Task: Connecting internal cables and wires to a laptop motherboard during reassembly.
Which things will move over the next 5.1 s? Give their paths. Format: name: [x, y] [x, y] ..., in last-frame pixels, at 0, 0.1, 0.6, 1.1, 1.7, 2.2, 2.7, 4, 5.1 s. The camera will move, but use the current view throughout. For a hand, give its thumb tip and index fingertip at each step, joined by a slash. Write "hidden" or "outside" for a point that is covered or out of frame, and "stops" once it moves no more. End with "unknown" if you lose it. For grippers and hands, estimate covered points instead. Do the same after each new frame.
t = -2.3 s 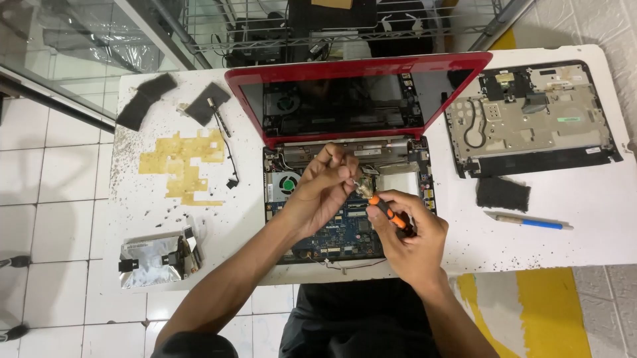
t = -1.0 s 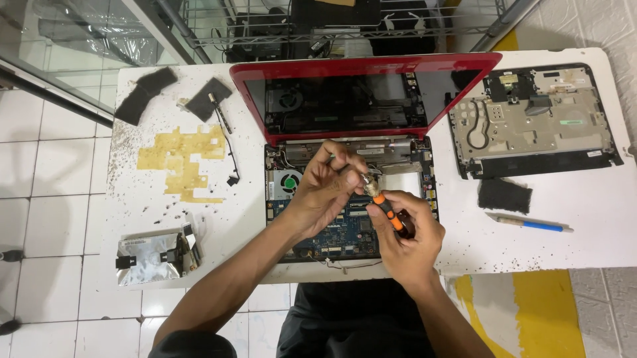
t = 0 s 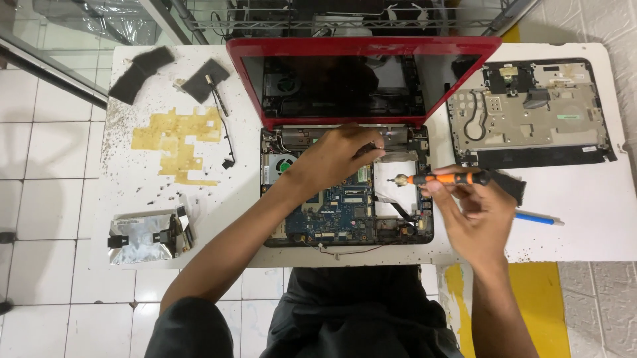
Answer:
orange and black screwdriver: [441, 179] [427, 174] [428, 174] [407, 165] [380, 153] [380, 154] [376, 158] hidden hidden
left hand: [379, 155]/[378, 148] [381, 153]/[382, 145] [370, 156]/[368, 163] [371, 159]/[371, 162] [369, 158]/[368, 163] [371, 159]/[371, 164] [366, 158]/[364, 166] [357, 155]/[364, 163] [357, 158]/[374, 165]
right hand: [435, 187]/[436, 177] [423, 182]/[423, 173] [421, 180]/[424, 173] [401, 169]/[404, 159] [379, 165]/[371, 152] [382, 162]/[369, 144] [371, 163]/[379, 155] [385, 153]/[376, 155] [372, 159]/[387, 164]

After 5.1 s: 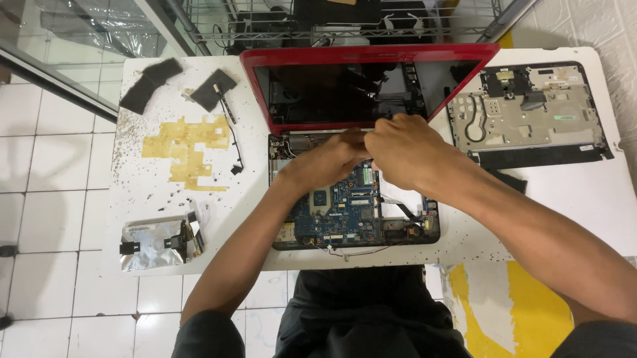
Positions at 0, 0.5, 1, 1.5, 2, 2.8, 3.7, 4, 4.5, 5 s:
left hand: [365, 159]/[381, 165] [368, 158]/[383, 164] [358, 154]/[369, 164] [359, 152]/[373, 160] [359, 152]/[368, 160] [357, 152]/[362, 162] [359, 150]/[367, 159] stops
right hand: [379, 160]/[394, 165] [384, 155]/[394, 162] [380, 159]/[385, 156] [385, 157]/[389, 156] [384, 155]/[385, 158] stops

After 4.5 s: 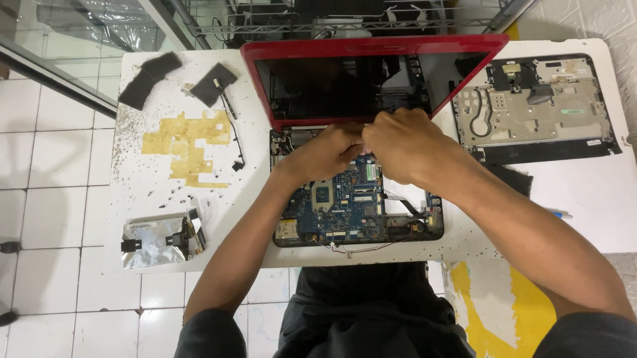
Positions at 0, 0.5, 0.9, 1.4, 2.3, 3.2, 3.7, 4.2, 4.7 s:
orange and black screwdriver: hidden hidden hidden hidden hidden [375, 162] [376, 163] [387, 161] [388, 162]
left hand: [362, 148]/[372, 154] [362, 149]/[374, 155] [364, 148]/[377, 154] [365, 148]/[371, 159] [365, 148]/[367, 159] [375, 173]/[378, 159] stops
right hand: [392, 158]/[389, 159] [391, 157]/[388, 158] [391, 154]/[386, 154] [386, 159]/[385, 155] [384, 155]/[384, 149] [377, 159]/[387, 158] [391, 164]/[397, 159] [397, 162]/[406, 168] [387, 157]/[419, 167]

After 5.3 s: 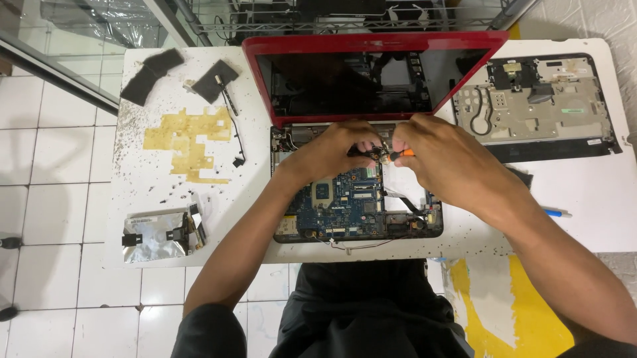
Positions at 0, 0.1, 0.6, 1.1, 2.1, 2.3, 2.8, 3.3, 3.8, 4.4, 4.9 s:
orange and black screwdriver: [402, 154] [402, 154] [386, 157] [383, 157] [393, 159] [392, 161] [389, 160] [386, 160] [384, 159] [384, 157] [403, 153]
left hand: [372, 168]/[381, 149] [373, 169]/[382, 149] [381, 165]/[387, 154] [378, 160]/[388, 151] [374, 164]/[374, 157] [379, 158]/[376, 152] [386, 146]/[397, 148] [379, 144]/[395, 134] [367, 162]/[372, 144] [363, 163]/[365, 148] [365, 166]/[367, 151]
right hand: [403, 162]/[409, 159] [401, 162]/[410, 158] [395, 163]/[412, 174] [403, 142]/[409, 156] [411, 160]/[422, 157] [411, 156]/[418, 161] [408, 153]/[406, 151] [406, 153]/[404, 151] [410, 149]/[410, 152] [405, 146]/[404, 150] [431, 159]/[420, 140]

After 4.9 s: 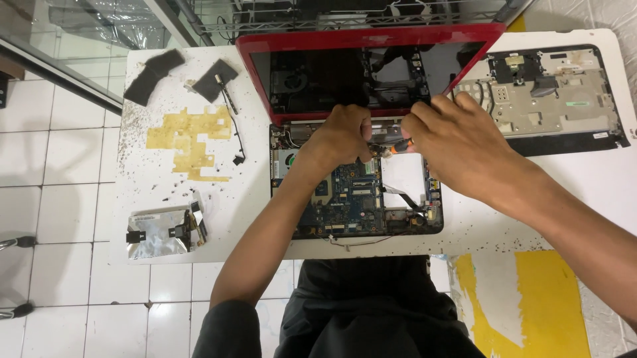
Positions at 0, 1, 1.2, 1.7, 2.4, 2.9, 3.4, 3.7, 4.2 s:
orange and black screwdriver: [402, 146] [419, 160] [419, 161] [417, 163] [412, 163] [415, 163] [452, 192] [463, 192] [458, 181]
left hand: [365, 161]/[367, 146] [371, 159]/[374, 150] [371, 159]/[374, 150] [372, 159]/[375, 147] [372, 161]/[371, 150] [374, 161]/[370, 149] [379, 174]/[389, 149] [413, 186]/[418, 169] [421, 156]/[425, 151]
right hand: [430, 153]/[419, 133] [423, 166]/[424, 157] [423, 166]/[424, 157] [421, 167]/[423, 160] [420, 166]/[420, 164] [424, 165]/[422, 161] [455, 205]/[458, 188] [463, 203]/[472, 188] [454, 185]/[463, 179]

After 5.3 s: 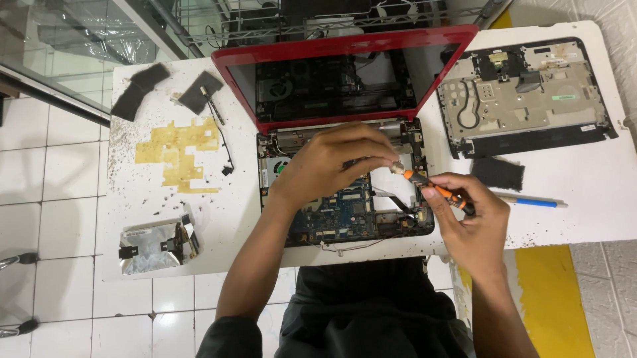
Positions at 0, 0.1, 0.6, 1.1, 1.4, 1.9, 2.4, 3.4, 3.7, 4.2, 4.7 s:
orange and black screwdriver: [433, 187] [435, 187] [407, 164] [395, 164] [390, 167] [369, 173] [367, 173] hidden hidden hidden hidden
left hand: [393, 167]/[399, 163] [382, 151]/[386, 146] [356, 171]/[358, 153] [360, 170]/[356, 153] [359, 171]/[357, 151] [359, 169]/[355, 153] stops
right hand: [428, 188]/[431, 178] [428, 194]/[437, 185] [400, 165]/[401, 163] [388, 167]/[390, 162] [376, 173]/[386, 166] [375, 173]/[394, 177] [373, 169]/[395, 181] [373, 181]/[364, 176] [383, 175]/[387, 174] [378, 175]/[370, 169] [372, 176]/[362, 166]

